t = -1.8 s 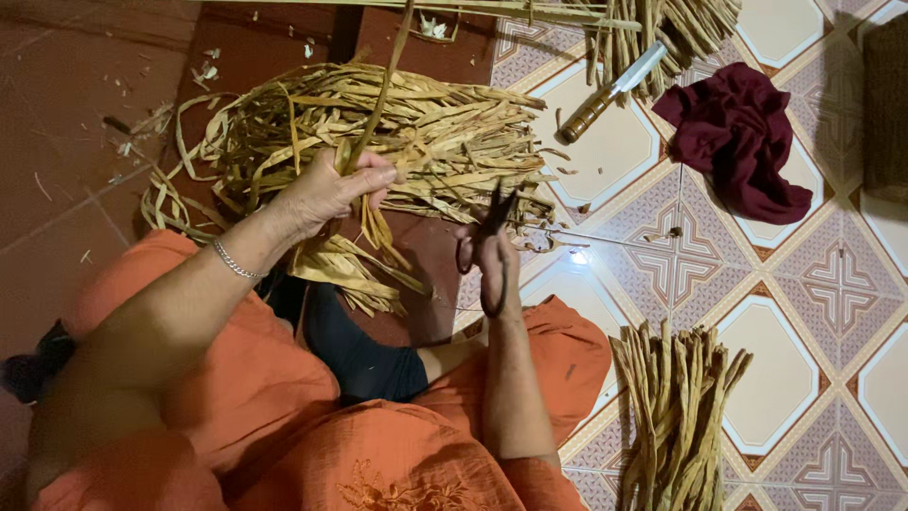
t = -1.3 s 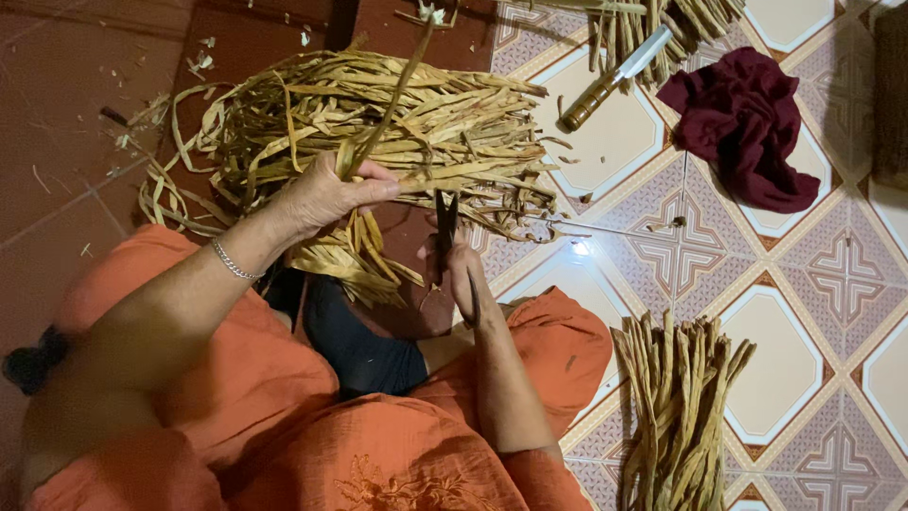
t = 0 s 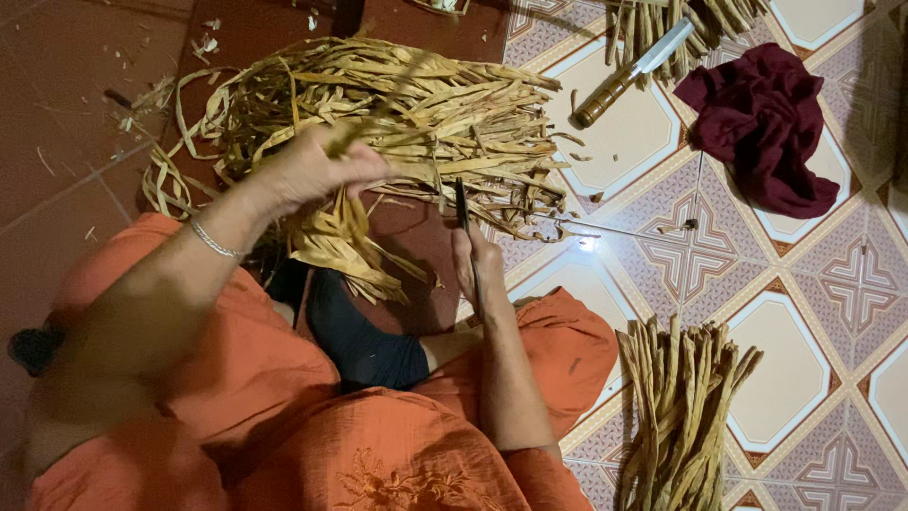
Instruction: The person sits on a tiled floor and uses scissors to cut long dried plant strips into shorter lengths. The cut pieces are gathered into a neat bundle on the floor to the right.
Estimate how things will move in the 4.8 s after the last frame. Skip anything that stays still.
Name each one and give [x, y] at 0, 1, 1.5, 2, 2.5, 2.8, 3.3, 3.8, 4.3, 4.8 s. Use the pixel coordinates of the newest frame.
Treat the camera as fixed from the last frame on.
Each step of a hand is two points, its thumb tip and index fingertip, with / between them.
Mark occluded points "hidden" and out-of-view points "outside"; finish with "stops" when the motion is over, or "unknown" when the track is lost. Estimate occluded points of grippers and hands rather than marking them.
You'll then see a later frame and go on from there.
black metal scissors: [464, 227] [459, 245] [407, 295] [407, 295] [407, 295] [407, 295] [407, 295] [407, 295] [419, 274] [430, 288]
bunch of dried plant strips: [340, 185] [251, 209] [309, 273] [640, 464] outside hidden hidden hidden hidden hidden
left hand: [390, 170]/[381, 177] [269, 104]/[284, 113] [342, 266]/[354, 222] [303, 329]/[319, 241] [314, 360]/[326, 297] [386, 322]/[392, 286] [378, 267]/[382, 242] [370, 215]/[372, 203] [351, 268]/[354, 265] [361, 261]/[361, 260]
right hand: [452, 235]/[449, 222] [423, 275]/[443, 251] [295, 300]/[329, 253] outside/[701, 477] outside outside [541, 492]/[533, 490] [438, 342]/[443, 340] [414, 274]/[422, 269] [417, 289]/[436, 274]

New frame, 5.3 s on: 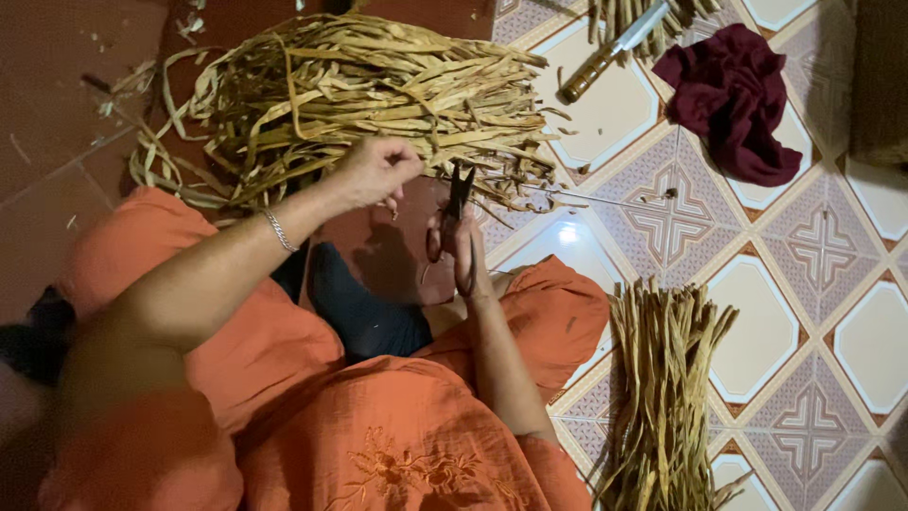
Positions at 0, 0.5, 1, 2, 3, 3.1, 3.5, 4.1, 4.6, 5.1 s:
black metal scissors: [455, 220] [511, 206] [554, 216] [550, 195] [561, 203] [563, 207] [552, 209] [525, 213] [535, 227] [535, 227]
bunch of dried plant strips: hidden hidden hidden hidden hidden hidden hidden hidden [483, 204] [501, 215]
large loose pile of long dried strips: [362, 106] [362, 106] [362, 106] [383, 99] [401, 79] [400, 86] [397, 118] stops
left hand: [418, 169]/[416, 178] [492, 176]/[483, 181] [494, 186]/[484, 179] [446, 168]/[460, 152] [387, 96]/[381, 63] [368, 111]/[375, 80] [390, 150]/[382, 154] [442, 108]/[444, 108] [479, 216]/[487, 205] [502, 220]/[494, 217]
right hand: [468, 209]/[437, 189] [525, 193]/[492, 197] [595, 187]/[540, 184] [575, 163]/[538, 162] [591, 172]/[551, 168] [592, 175]/[552, 171] [537, 178]/[534, 188] [515, 217]/[531, 187] [520, 194]/[504, 195] [508, 204]/[511, 194]

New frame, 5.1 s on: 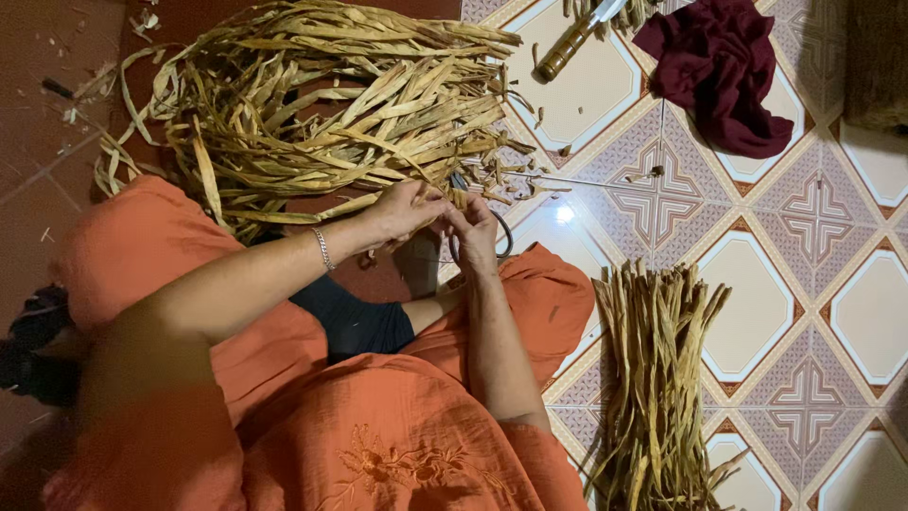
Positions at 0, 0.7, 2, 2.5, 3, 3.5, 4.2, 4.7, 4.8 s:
bunch of dried plant strips: [440, 202] [419, 209] [457, 228] [456, 233] [432, 255] [448, 231] [442, 232] [451, 266] [458, 270]
left hand: [445, 206]/[439, 204] [434, 228]/[431, 222] [444, 239]/[437, 257] [381, 249]/[364, 266] [413, 159]/[425, 141] [456, 189]/[451, 196] [370, 253]/[359, 266] [422, 221]/[408, 209] [424, 220]/[415, 209]
right hand: [440, 190]/[445, 178] [444, 189]/[442, 195] [489, 182]/[486, 190] [604, 179]/[590, 191] [484, 156]/[490, 175] [503, 155]/[483, 150] [579, 160]/[562, 177] [529, 172]/[512, 178] [504, 178]/[506, 173]

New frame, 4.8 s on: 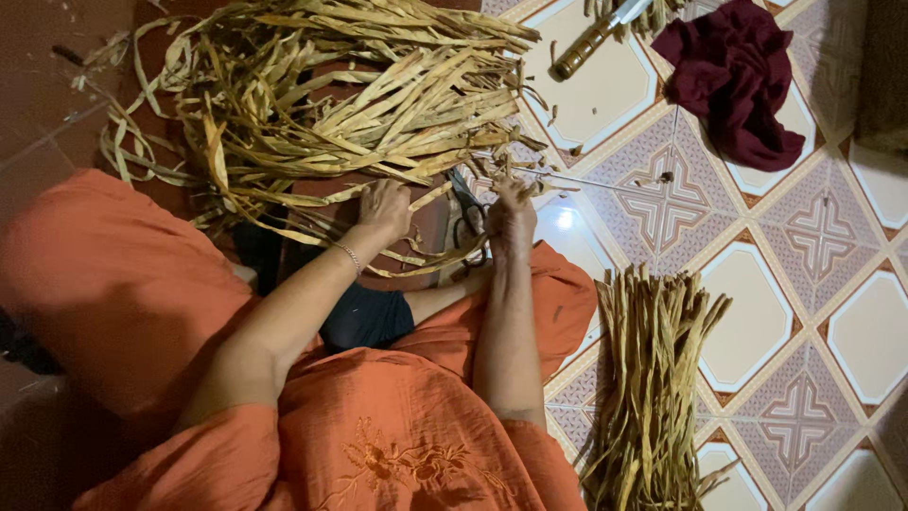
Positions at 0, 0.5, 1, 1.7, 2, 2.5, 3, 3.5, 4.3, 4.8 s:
black metal scissors: [470, 216] [470, 216] [470, 216] [470, 216] [470, 216] [470, 216] [456, 214] [444, 220] [430, 215] [428, 222]
bunch of dried plant strips: [447, 257] [453, 250] [453, 242] [459, 252] [461, 232] [442, 248] [388, 220] [377, 225] [382, 229] [387, 238]
left hand: [417, 205]/[408, 193] [463, 220]/[457, 220] [392, 244]/[388, 252] [435, 171]/[434, 170] [487, 180]/[491, 176] [487, 223]/[491, 216] [419, 160]/[422, 162] [403, 162]/[410, 170] [413, 172]/[417, 184] [422, 188]/[426, 200]
right hand: [499, 165]/[502, 160] [494, 167]/[484, 178] [578, 173]/[565, 182] [504, 161]/[500, 166] [506, 161]/[498, 149] [471, 182]/[458, 162] [445, 217]/[472, 206] [441, 220]/[461, 203] [427, 211]/[417, 182] [417, 217]/[418, 199]

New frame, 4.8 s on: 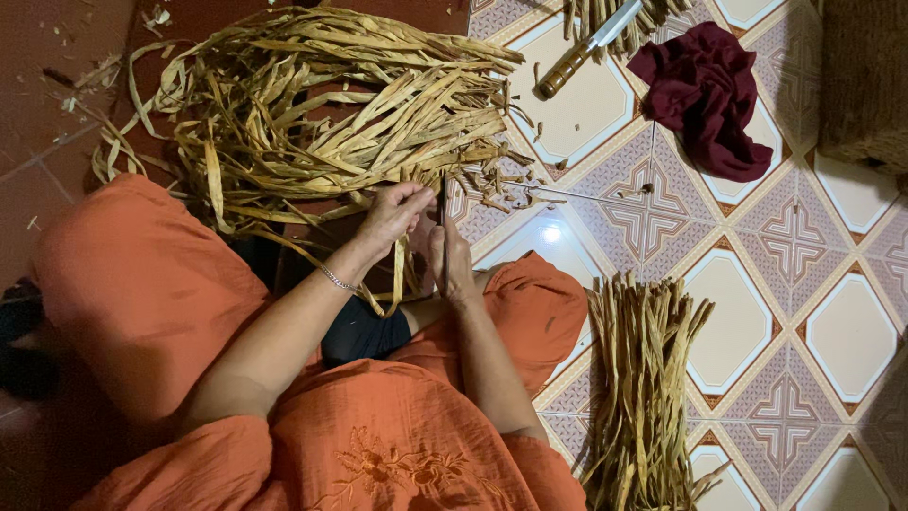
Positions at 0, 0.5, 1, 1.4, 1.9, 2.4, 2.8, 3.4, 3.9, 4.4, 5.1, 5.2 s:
black metal scissors: [441, 220] [483, 210] [480, 213] [490, 225] stops
bunch of dried plant strips: [400, 238] [390, 245] [396, 244] [423, 268] [470, 234] [450, 276] [465, 264] [465, 262] [491, 264] [487, 273] [484, 261] [482, 257]
left hand: [433, 189]/[436, 202] [430, 186]/[402, 131] [435, 199]/[416, 148] [439, 251]/[454, 181] [386, 225]/[385, 230] [400, 183]/[387, 183] [422, 140]/[421, 144] [445, 229]/[440, 228] [358, 211]/[377, 205] [434, 180]/[433, 190] [492, 211]/[491, 208] [491, 195]/[477, 206]
right hand: [432, 215]/[430, 200] [462, 206]/[503, 189] [458, 214]/[479, 211] [462, 202]/[442, 200] [626, 215]/[611, 223] [580, 188]/[563, 200] [547, 163]/[543, 180] [531, 184]/[525, 182] [632, 216]/[622, 221] [528, 183]/[523, 191] [504, 184]/[496, 185] [516, 182]/[495, 179]

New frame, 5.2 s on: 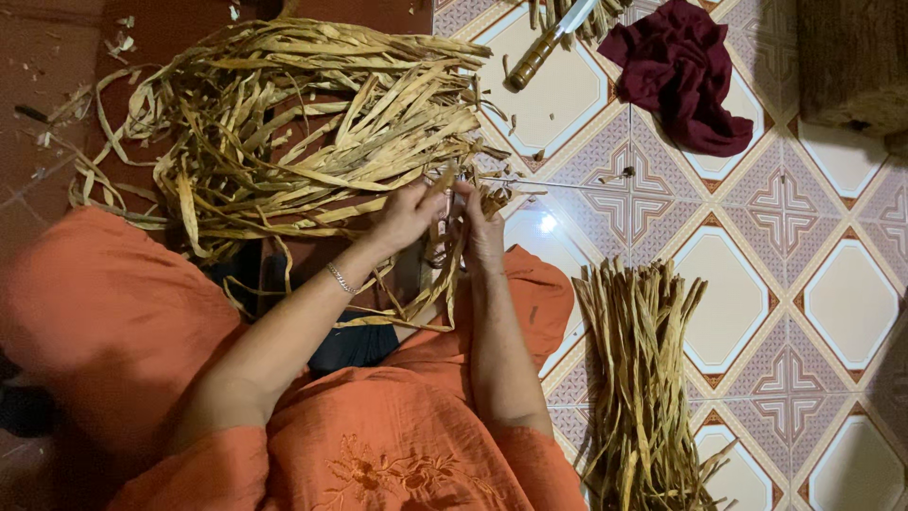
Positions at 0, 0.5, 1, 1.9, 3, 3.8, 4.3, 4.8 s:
black metal scissors: [448, 227] [450, 224] [452, 222] [433, 201] [417, 219] [468, 208] [470, 209] [461, 212]
bunch of dried plant strips: [448, 258] [430, 266] [371, 229] [364, 214] [367, 235] [264, 187] [174, 198] [136, 203]
left hand: [453, 191]/[441, 205] [458, 261]/[457, 270] [402, 190]/[410, 185] [388, 162]/[397, 180] [400, 200]/[400, 218] [269, 122]/[286, 124] [157, 81]/[146, 69] [86, 55]/[100, 51]
right hand: [472, 176]/[453, 174] [445, 183]/[437, 149] [434, 224]/[463, 208] [435, 182]/[407, 178] [407, 220]/[401, 202] [449, 203]/[484, 188] [454, 216]/[473, 199] [381, 214]/[393, 211]

